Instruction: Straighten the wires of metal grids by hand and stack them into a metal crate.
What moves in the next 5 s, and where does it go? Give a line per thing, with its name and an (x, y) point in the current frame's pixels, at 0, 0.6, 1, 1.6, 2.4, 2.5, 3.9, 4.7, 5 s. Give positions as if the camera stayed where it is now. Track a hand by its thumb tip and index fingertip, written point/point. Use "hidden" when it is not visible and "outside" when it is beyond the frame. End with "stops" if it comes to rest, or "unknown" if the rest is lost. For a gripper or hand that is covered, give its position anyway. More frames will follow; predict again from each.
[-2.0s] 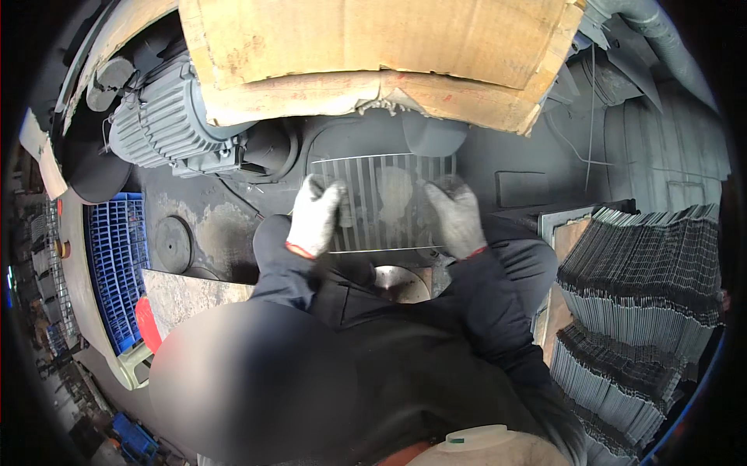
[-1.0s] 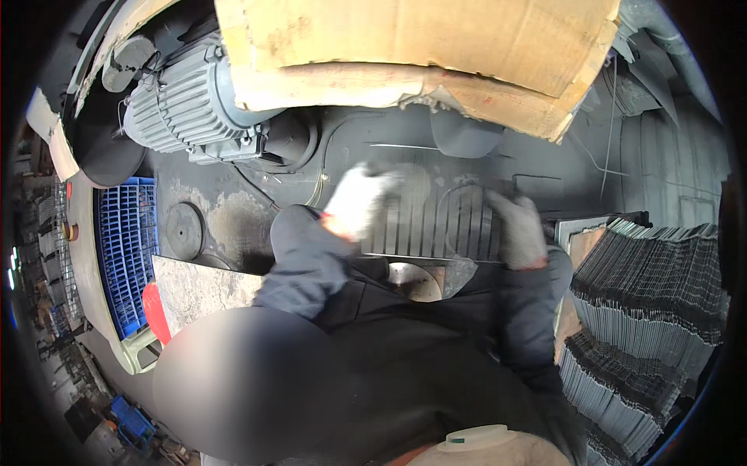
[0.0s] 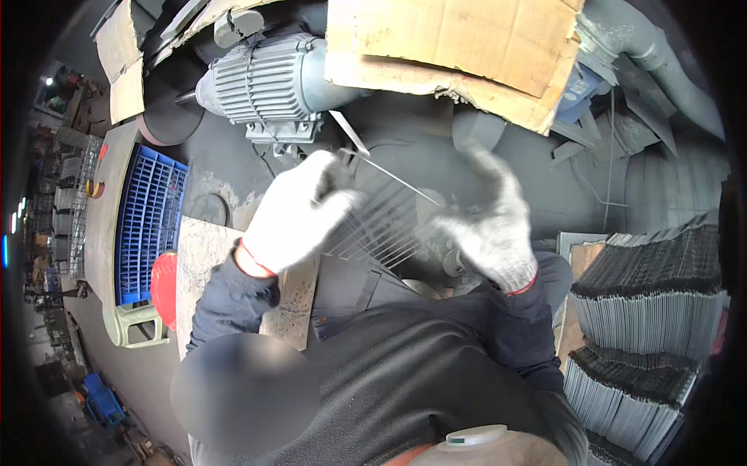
metal wire grid: (379, 216) (477, 217) (480, 213) (433, 191) (468, 200) (452, 198) (380, 203) (423, 207) (428, 220)
left hand: (356, 197)/(339, 184) (431, 200)/(426, 190) (452, 178)/(449, 169) (407, 178)/(403, 179) (439, 187)/(432, 186) (428, 186)/(421, 188) (343, 204)/(338, 194) (368, 207)/(361, 197) (404, 221)/(400, 195)
right hand: (440, 196)/(460, 156) (520, 250)/(527, 232) (518, 219)/(521, 206) (478, 195)/(481, 187) (508, 195)/(507, 190) (496, 193)/(495, 188) (429, 193)/(430, 187) (480, 216)/(503, 192) (455, 226)/(458, 204)

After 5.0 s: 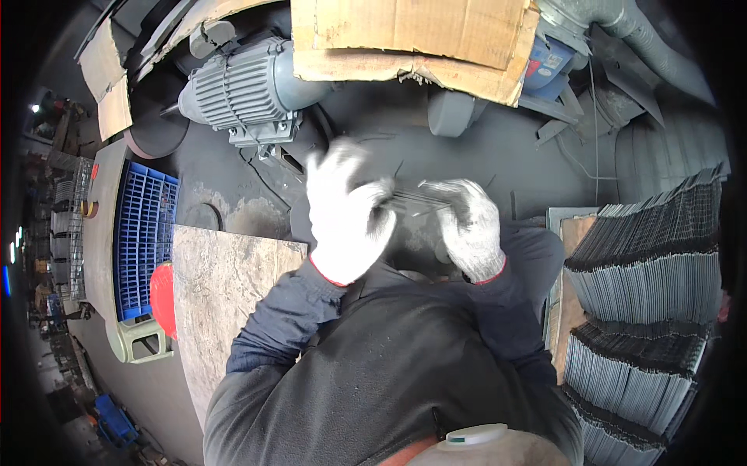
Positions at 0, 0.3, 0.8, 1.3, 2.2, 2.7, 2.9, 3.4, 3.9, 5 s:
metal wire grid: (406, 200) (435, 161) (434, 187) (438, 190) (437, 165) (410, 164) (463, 160) (609, 209) hidden hidden
left hand: (383, 203)/(374, 176) (383, 198)/(337, 172) (375, 192)/(373, 192) (394, 185)/(381, 180) (390, 147)/(405, 149) (365, 147)/(378, 150) (416, 143)/(425, 146) (448, 164)/(475, 157) (421, 210)/(427, 218) (415, 225)/(409, 223)
right hand: (436, 205)/(436, 183) (473, 194)/(467, 182) (486, 211)/(489, 192) (480, 187)/(481, 178) (495, 167)/(485, 159) (472, 176)/(464, 160) (519, 162)/(509, 158) (673, 262)/(665, 239) unknown

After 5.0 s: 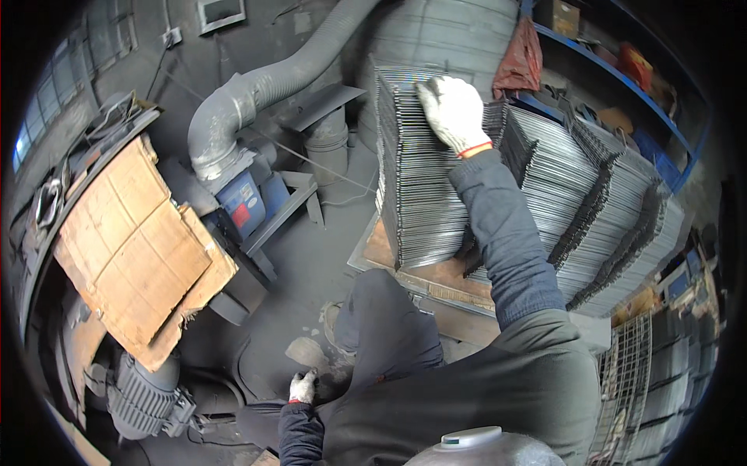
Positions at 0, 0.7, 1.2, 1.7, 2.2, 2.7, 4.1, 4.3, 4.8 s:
metal wire grid: (418, 75) (437, 84) (437, 84) (437, 84) (437, 84) (437, 84) (437, 84) (437, 84) hidden
left hand: (313, 369)/(312, 371) (302, 350)/(308, 357) (285, 318)/(309, 327) (313, 306)/(336, 309) (325, 220)/(348, 238) (369, 60)/(342, 61) (579, 75)/(552, 52) (681, 237)/(675, 207) unknown
right hand: (418, 88)/(432, 89) (461, 317)/(468, 305) (465, 316)/(476, 298) (463, 334)/(474, 309) (466, 337)/(480, 317) (514, 404)/(520, 405) (546, 463)/(541, 465) outside outside

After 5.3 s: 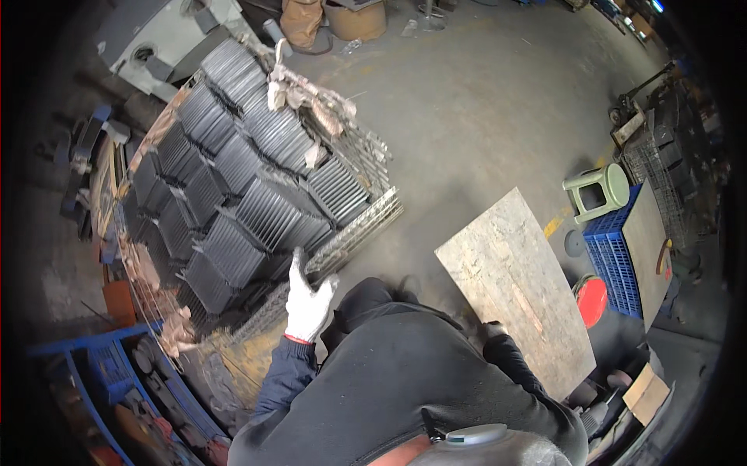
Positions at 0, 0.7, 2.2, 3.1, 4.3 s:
left hand: (332, 276)/(297, 250) (400, 169)/(396, 148) (649, 112)/(640, 109) (663, 140)/(666, 138) (680, 174)/(671, 165)
right hand: (481, 322)/(486, 326) (502, 264)/(506, 267) (602, 191)/(599, 194) (643, 203)/(639, 207) (675, 251)/(672, 255)

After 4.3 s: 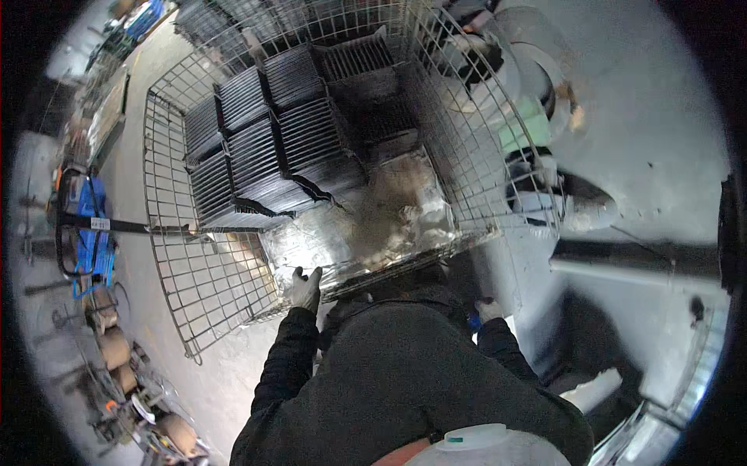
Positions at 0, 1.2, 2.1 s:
left hand: (318, 268)/(298, 268) (407, 176)/(392, 172) (404, 120)/(385, 120)
right hand: (473, 301)/(477, 300) (440, 198)/(444, 191) (424, 109)/(423, 112)

